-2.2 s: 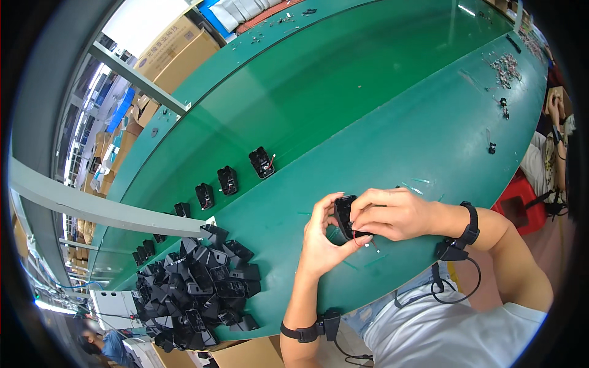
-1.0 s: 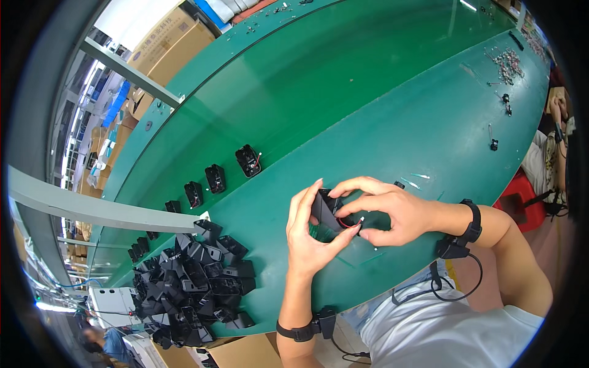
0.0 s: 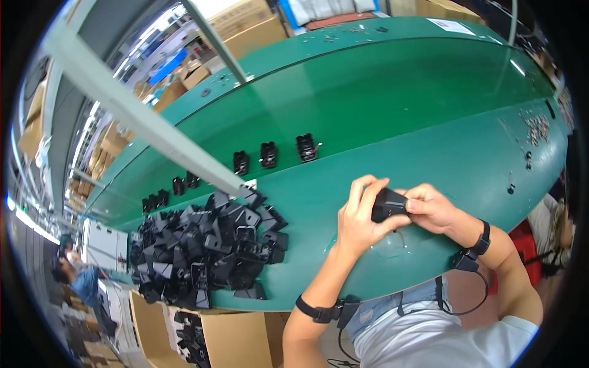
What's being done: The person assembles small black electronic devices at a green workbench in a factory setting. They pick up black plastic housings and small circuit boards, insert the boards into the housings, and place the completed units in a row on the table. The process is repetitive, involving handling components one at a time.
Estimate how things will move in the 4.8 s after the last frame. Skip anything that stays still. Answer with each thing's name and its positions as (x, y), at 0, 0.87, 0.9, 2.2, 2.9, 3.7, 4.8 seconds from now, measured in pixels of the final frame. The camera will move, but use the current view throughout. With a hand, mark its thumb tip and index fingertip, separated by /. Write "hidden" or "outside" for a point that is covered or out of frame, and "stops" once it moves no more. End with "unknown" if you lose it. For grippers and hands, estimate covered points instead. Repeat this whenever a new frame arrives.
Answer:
black plastic housing: (388, 204) (332, 140) stops
black plastic housing: hidden (318, 206) (322, 203) (373, 210) (351, 224) (348, 221) (376, 123)
small wired circuit board: hidden (428, 205) (428, 205) (366, 229) hidden hidden hidden
left hand: (403, 211)/(382, 182) (325, 207)/(314, 188) (330, 204)/(318, 186) (332, 211)/(360, 195) (353, 182)/(371, 178) (350, 173)/(359, 165) (340, 229)/(329, 204)
right hand: (406, 205)/(394, 208) (364, 156)/(361, 144) (371, 162)/(365, 150) (374, 230)/(374, 226) (376, 235)/(369, 206) (373, 223)/(380, 201) (375, 139)/(374, 125)

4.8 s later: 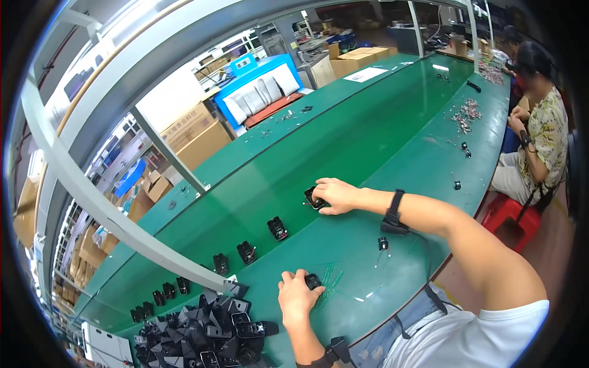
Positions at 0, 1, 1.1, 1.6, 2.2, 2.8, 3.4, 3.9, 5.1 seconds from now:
black plastic housing: (312, 282) (331, 261) (337, 260) (324, 254) (333, 253) (348, 253) (358, 249) (367, 250) (352, 248)
small wired circuit board: (383, 243) (355, 247) (355, 249) (364, 239) (360, 244) (358, 238) (362, 256) hidden (358, 257)
left hand: (321, 291)/(304, 275) (347, 265)/(319, 246) (352, 267)/(328, 244) (341, 260)/(306, 243) (349, 263)/(316, 242) (364, 267)/(334, 241) (374, 268)/(343, 242) (381, 273)/(353, 244) (369, 265)/(338, 240)
right hand: (323, 210)/(319, 199) (363, 251)/(356, 247) (360, 247)/(351, 245) (363, 232)/(358, 238) (363, 241)/(353, 238) (363, 242)/(361, 238) (368, 258)/(366, 257) (374, 258)/(373, 259) (371, 256)/(361, 250)

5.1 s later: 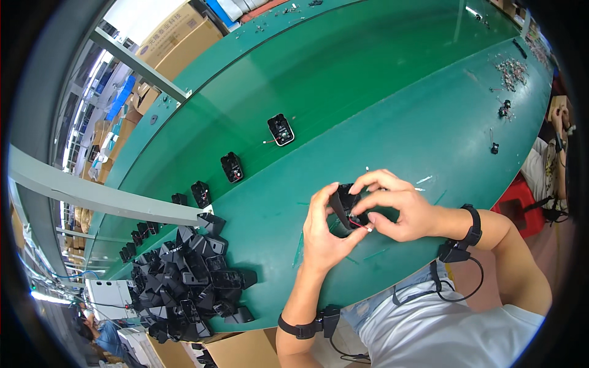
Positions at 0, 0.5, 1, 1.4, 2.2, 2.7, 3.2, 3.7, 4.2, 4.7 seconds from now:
black plastic housing: (348, 207) (359, 217) (359, 206) (354, 210) (350, 222) (313, 163) (287, 125) (275, 140) stops
left hand: (368, 224)/(333, 183) (371, 227)/(357, 188) (373, 223)/(347, 183) (370, 221)/(343, 180) (367, 209)/(340, 177) (328, 179)/(309, 171) (340, 196)/(335, 189) (327, 193)/(320, 189) (246, 284)/(229, 253) (223, 284)/(207, 264)
right hand: (372, 220)/(361, 211) (369, 220)/(370, 214) (366, 218)/(361, 212) (374, 231)/(356, 216) (380, 193)/(361, 196) (339, 155)/(328, 143) (301, 136)/(302, 127) (369, 176)/(357, 148) (369, 204)/(361, 197) (362, 199)/(355, 195)

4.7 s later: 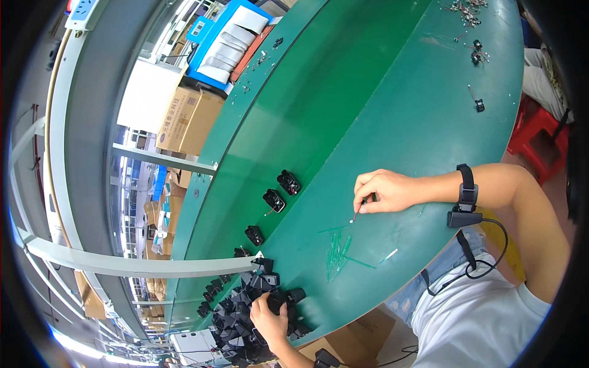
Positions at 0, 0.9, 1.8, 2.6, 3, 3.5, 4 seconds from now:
black plastic housing: (274, 301) (359, 224) (351, 219) (347, 216) (357, 214) (329, 202) (300, 163)
small wired circuit board: (366, 199) (358, 218) (360, 213) hidden hidden hidden hidden
left hand: (284, 307)/(267, 294) (374, 221)/(348, 212) (367, 229)/(337, 206) (352, 226)/(342, 198) (355, 217)/(355, 202) (322, 223)/(325, 215) (321, 287)/(293, 286)
right hand: (364, 211)/(358, 209) (369, 217)/(361, 218) (372, 210)/(367, 210) (368, 227)/(359, 221) (374, 232)/(365, 222) (349, 218)/(336, 210) (309, 180)/(297, 170)

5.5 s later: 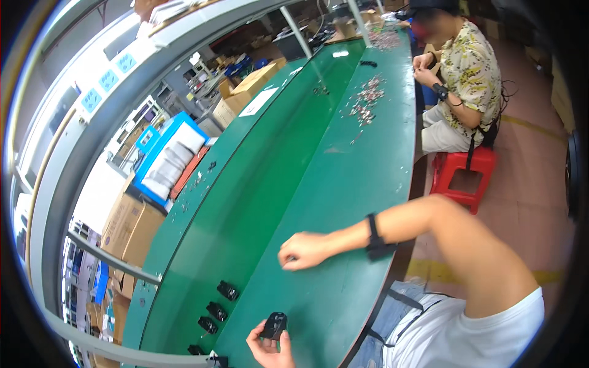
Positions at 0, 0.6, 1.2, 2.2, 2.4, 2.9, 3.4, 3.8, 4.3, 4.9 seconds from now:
black plastic housing: (273, 326) (269, 315) (270, 315) (264, 319) (265, 318) (268, 314) (266, 317) (266, 321) (263, 319) (271, 318)
small wired circuit board: hidden (278, 279) (277, 287) (283, 293) (282, 290) (275, 296) (275, 310) (281, 323) hidden hidden
small wired circuit board: hidden hidden (287, 301) (296, 321) stops
left hand: (284, 332)/(257, 325) (276, 325)/(257, 308) (280, 325)/(263, 307) (272, 326)/(255, 313) (275, 324)/(257, 310) (278, 322)/(262, 304) (268, 324)/(260, 298) (268, 329)/(258, 298) (262, 318)/(254, 300) (265, 314)/(262, 299)
right hand: (288, 268)/(289, 265) (279, 286)/(269, 282) (280, 291)/(273, 288) (285, 301)/(280, 296) (283, 298)/(280, 292) (285, 297)/(267, 296) (281, 309)/(274, 307) (287, 319)/(280, 318) (292, 325)/(278, 324) (295, 323)/(285, 320)

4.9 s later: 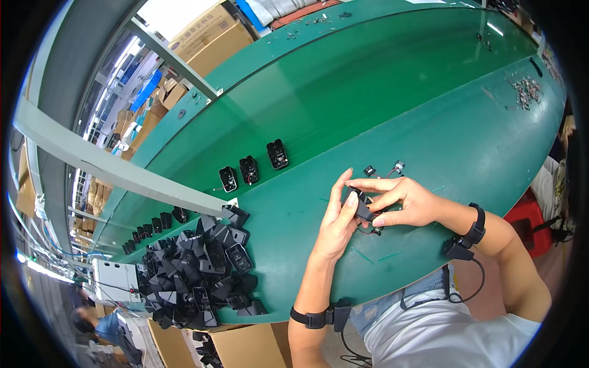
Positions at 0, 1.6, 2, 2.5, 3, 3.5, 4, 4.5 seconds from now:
black plastic housing: (363, 205) (292, 147) stops
black plastic housing: hidden (317, 194) (316, 187) (353, 204) (361, 208) (359, 208) (364, 213) (365, 209)
small wired circuit board: (369, 170) (368, 168) (377, 168) (384, 170) (378, 205) (375, 211) (378, 216) hidden
left hand: (351, 194)/(350, 173) (328, 207)/(316, 202) (323, 193)/(311, 190) (353, 217)/(355, 182) (358, 223)/(364, 179) (356, 223)/(364, 179) (358, 223)/(366, 182) (365, 219)/(374, 180)
right hand: (378, 227)/(367, 216) (369, 170)/(360, 163) (377, 164)/(365, 165) (387, 172)/(382, 173) (381, 208)/(375, 203) (382, 212)/(377, 208) (382, 216)/(381, 211) (383, 220)/(385, 215)

